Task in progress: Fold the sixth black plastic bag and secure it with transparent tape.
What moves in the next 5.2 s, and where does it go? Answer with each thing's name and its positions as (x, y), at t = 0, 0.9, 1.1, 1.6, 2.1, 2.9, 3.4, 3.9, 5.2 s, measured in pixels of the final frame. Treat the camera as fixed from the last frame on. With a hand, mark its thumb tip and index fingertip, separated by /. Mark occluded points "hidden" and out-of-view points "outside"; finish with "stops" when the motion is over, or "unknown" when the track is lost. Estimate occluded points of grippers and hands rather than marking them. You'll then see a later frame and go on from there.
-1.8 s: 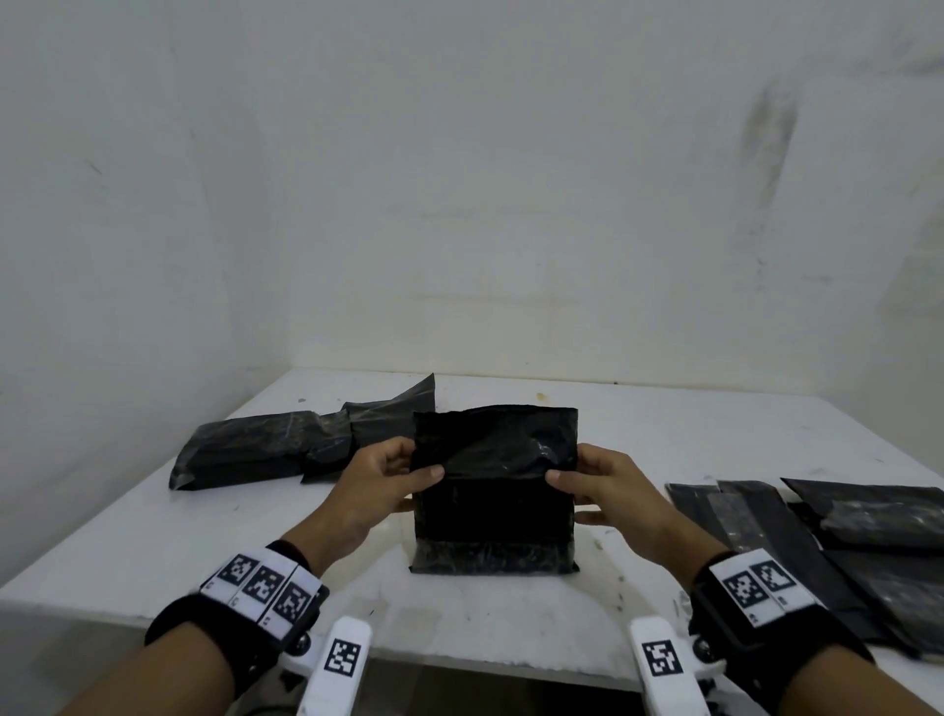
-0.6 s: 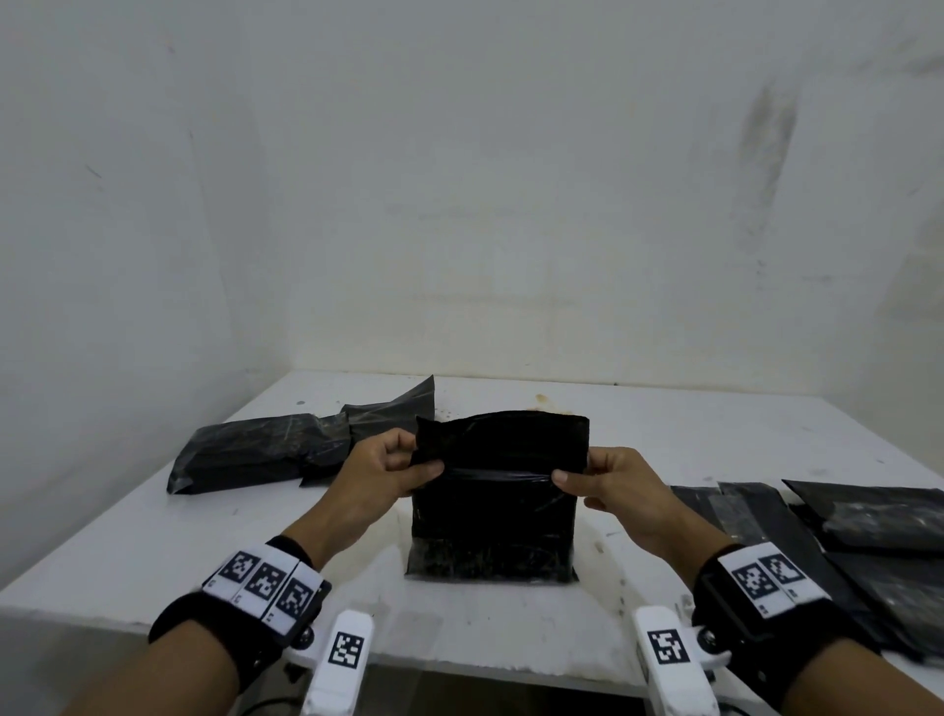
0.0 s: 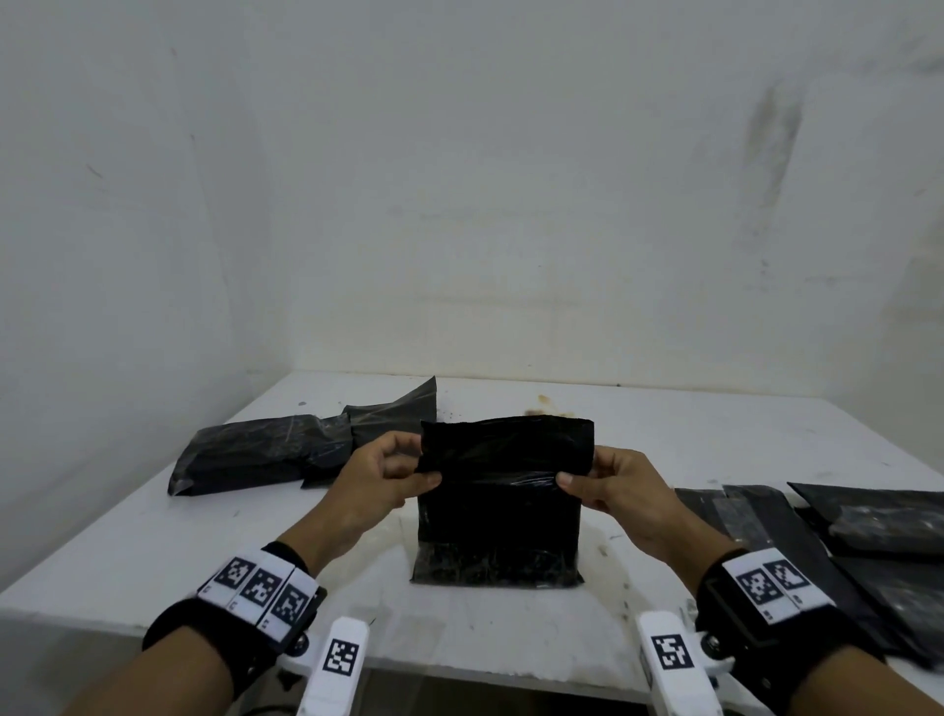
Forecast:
black plastic bag: (500, 502) (501, 505) (500, 504) (499, 505) (499, 506) (466, 502) (477, 498) (494, 500) (497, 498)
left hand: (438, 477)/(431, 449) (426, 467)/(433, 463) (426, 465)/(431, 459) (428, 450)/(427, 458) (427, 454)/(423, 448) (430, 464)/(422, 449) (421, 460)/(423, 454) (421, 459)/(421, 458) (433, 474)/(431, 474)
right hand: (559, 485)/(559, 473) (569, 485)/(573, 478) (571, 482)/(570, 477) (570, 481)/(569, 476) (576, 442)/(580, 417) (421, 418)/(438, 422) (404, 411)/(417, 422) (576, 433)/(587, 405) (558, 471)/(558, 472)

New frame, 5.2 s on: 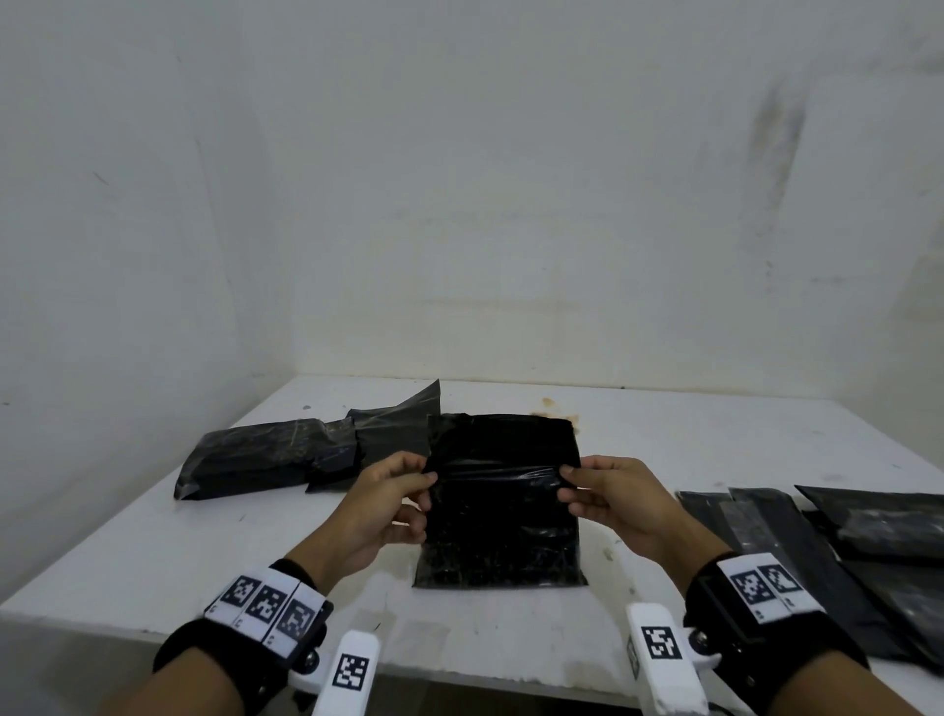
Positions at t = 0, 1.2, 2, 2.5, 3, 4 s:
black plastic bag: (501, 502) (499, 506) (499, 518) (498, 520) (497, 522) (506, 497)
left hand: (437, 478)/(435, 478) (429, 468)/(435, 469) (436, 512)/(425, 477) (437, 517)/(430, 484) (435, 523)/(436, 479) (430, 514)/(420, 463)
right hand: (562, 474)/(563, 476) (572, 475)/(565, 464) (573, 506)/(568, 480) (571, 511)/(572, 490) (572, 507)/(561, 473) (577, 460)/(569, 439)

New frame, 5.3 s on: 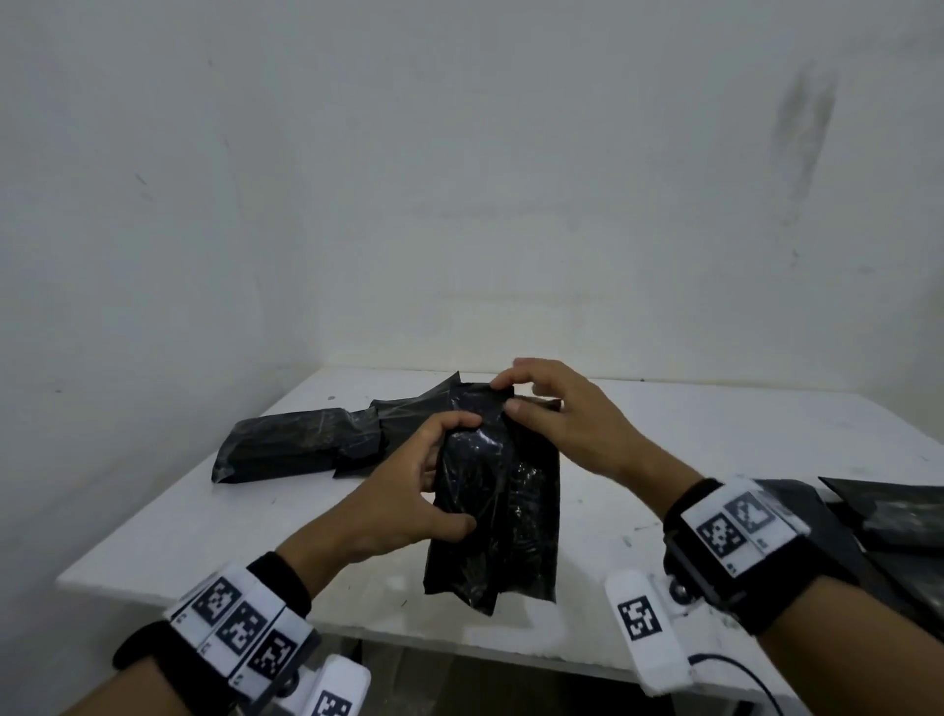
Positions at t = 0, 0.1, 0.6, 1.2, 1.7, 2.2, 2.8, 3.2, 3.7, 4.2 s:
black plastic bag: (496, 497) (490, 489) (463, 491) (437, 532) (436, 535) (413, 548) (314, 637) (277, 706) (261, 715) outside
strip of transparent tape: hidden hidden hidden hidden hidden hidden (418, 714) (403, 707) outside (421, 691)
left hand: (474, 523)/(481, 424) (468, 518)/(471, 418) (442, 529)/(436, 425) (410, 474)/(410, 424) (420, 521)/(414, 425) (397, 536)/(392, 438) (299, 630)/(294, 510) (258, 695)/(263, 567) (240, 709)/(254, 573) outside/(272, 564)
right hand: (509, 403)/(492, 387) (498, 435)/(496, 390) (470, 530)/(467, 460) (463, 624)/(448, 536) (463, 642)/(437, 555) (433, 670)/(419, 564) (446, 715)/(454, 690) (411, 698)/(420, 674) outside/(419, 669) outside/(434, 638)

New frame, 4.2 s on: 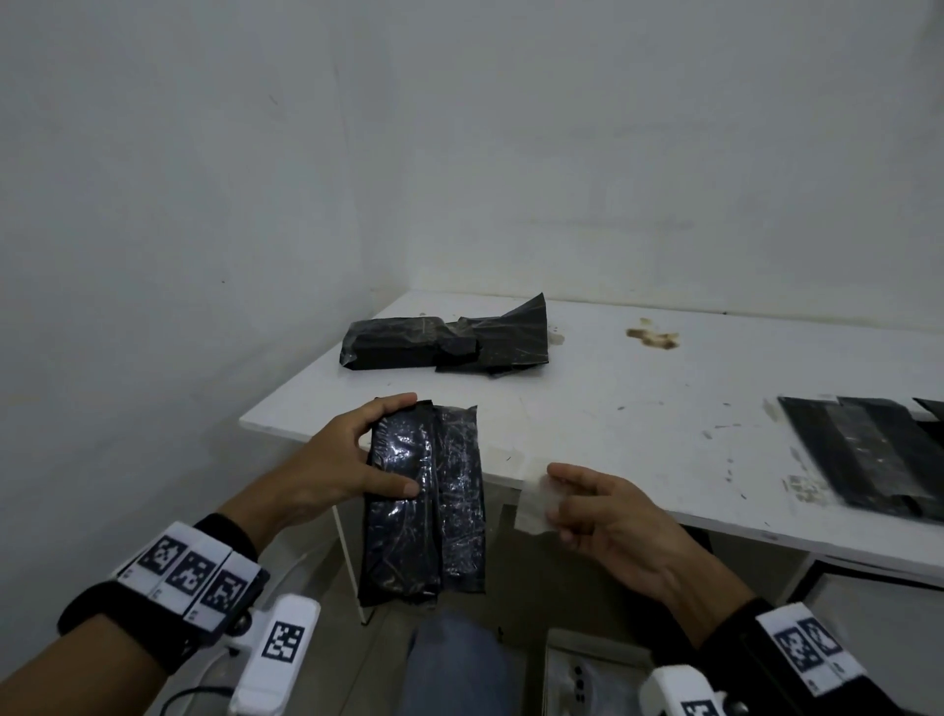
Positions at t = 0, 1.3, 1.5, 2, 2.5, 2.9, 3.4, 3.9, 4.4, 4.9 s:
black plastic bag: (423, 500) (483, 475) (485, 474) (488, 474) (492, 473) (503, 485) (504, 489) (503, 497) (510, 500) (513, 481)
strip of transparent tape: (537, 502) (496, 468) (497, 468) (499, 459) (502, 459) (516, 481) (516, 484) (517, 493) (521, 493) (521, 473)
left hand: (416, 493)/(420, 400) (477, 466)/(475, 372) (481, 465)/(479, 370) (483, 466)/(483, 368) (497, 467)/(486, 371) (508, 483)/(500, 380) (510, 486)/(497, 374) (513, 499)/(487, 371) (515, 502)/(489, 375) (513, 482)/(478, 358)
right hand: (551, 523)/(543, 473) (502, 511)/(491, 408) (488, 512)/(493, 405) (487, 515)/(508, 406) (490, 513)/(509, 404) (526, 409)/(544, 368) (527, 397)/(540, 364) (520, 405)/(524, 380) (520, 396)/(527, 377) (525, 401)/(548, 367)

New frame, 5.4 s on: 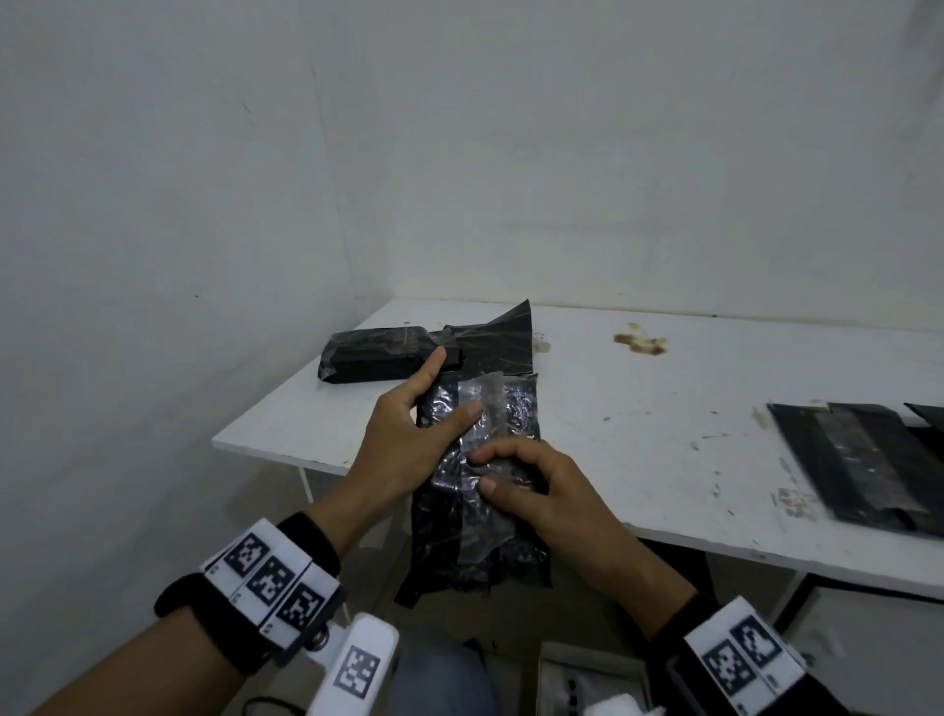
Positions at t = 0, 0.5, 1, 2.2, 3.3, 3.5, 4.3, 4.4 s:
black plastic bag: (478, 481) (489, 444) (612, 446) (625, 494) stops
strip of transparent tape: (485, 469) (491, 432) (612, 436) (634, 487) (637, 489) (640, 480) (629, 495) (629, 495)
left hand: (483, 402)/(442, 345) (482, 376)/(438, 330) (573, 417)/(568, 395) (615, 523)/(620, 446) (621, 535)/(616, 450) (625, 535)/(615, 452) (619, 542)/(618, 458) (620, 542)/(616, 457)
right hand: (480, 479)/(473, 460) (507, 521)/(495, 514) (632, 469)/(619, 477) (653, 502)/(624, 461) (625, 495)/(620, 446) (631, 538)/(621, 471) (624, 468)/(618, 435) (622, 473)/(619, 434)

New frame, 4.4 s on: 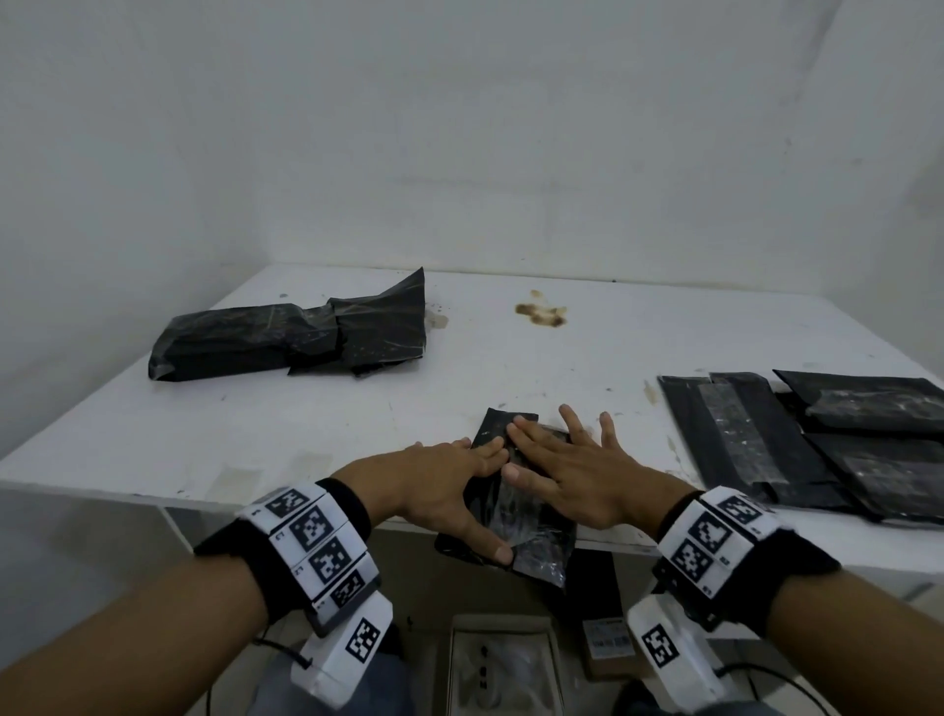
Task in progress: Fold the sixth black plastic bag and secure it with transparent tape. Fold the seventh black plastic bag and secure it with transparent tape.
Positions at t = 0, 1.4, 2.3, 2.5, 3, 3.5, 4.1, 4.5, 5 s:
black plastic bag: (515, 497) (627, 470) (681, 443) (681, 444) (689, 444) (698, 430) (738, 427) stops
strip of transparent tape: (519, 497) (713, 477) (776, 420) (789, 412) (801, 410) (817, 400) (772, 429) hidden hidden
left hand: (506, 558)/(509, 452) (664, 464)/(655, 417) (742, 439)/(734, 407) (752, 406)/(734, 387) (741, 419)/(737, 393) (697, 382)/(692, 370) (388, 385)/(378, 382) (336, 390)/(331, 354) (331, 377)/(325, 348)
right hand: (510, 476)/(512, 425) (715, 504)/(717, 443) (771, 449)/(760, 435) (758, 432)/(750, 410) (761, 471)/(737, 427) (722, 428)/(716, 395) (478, 400)/(480, 392) (417, 352)/(427, 361) (408, 340)/(410, 342)

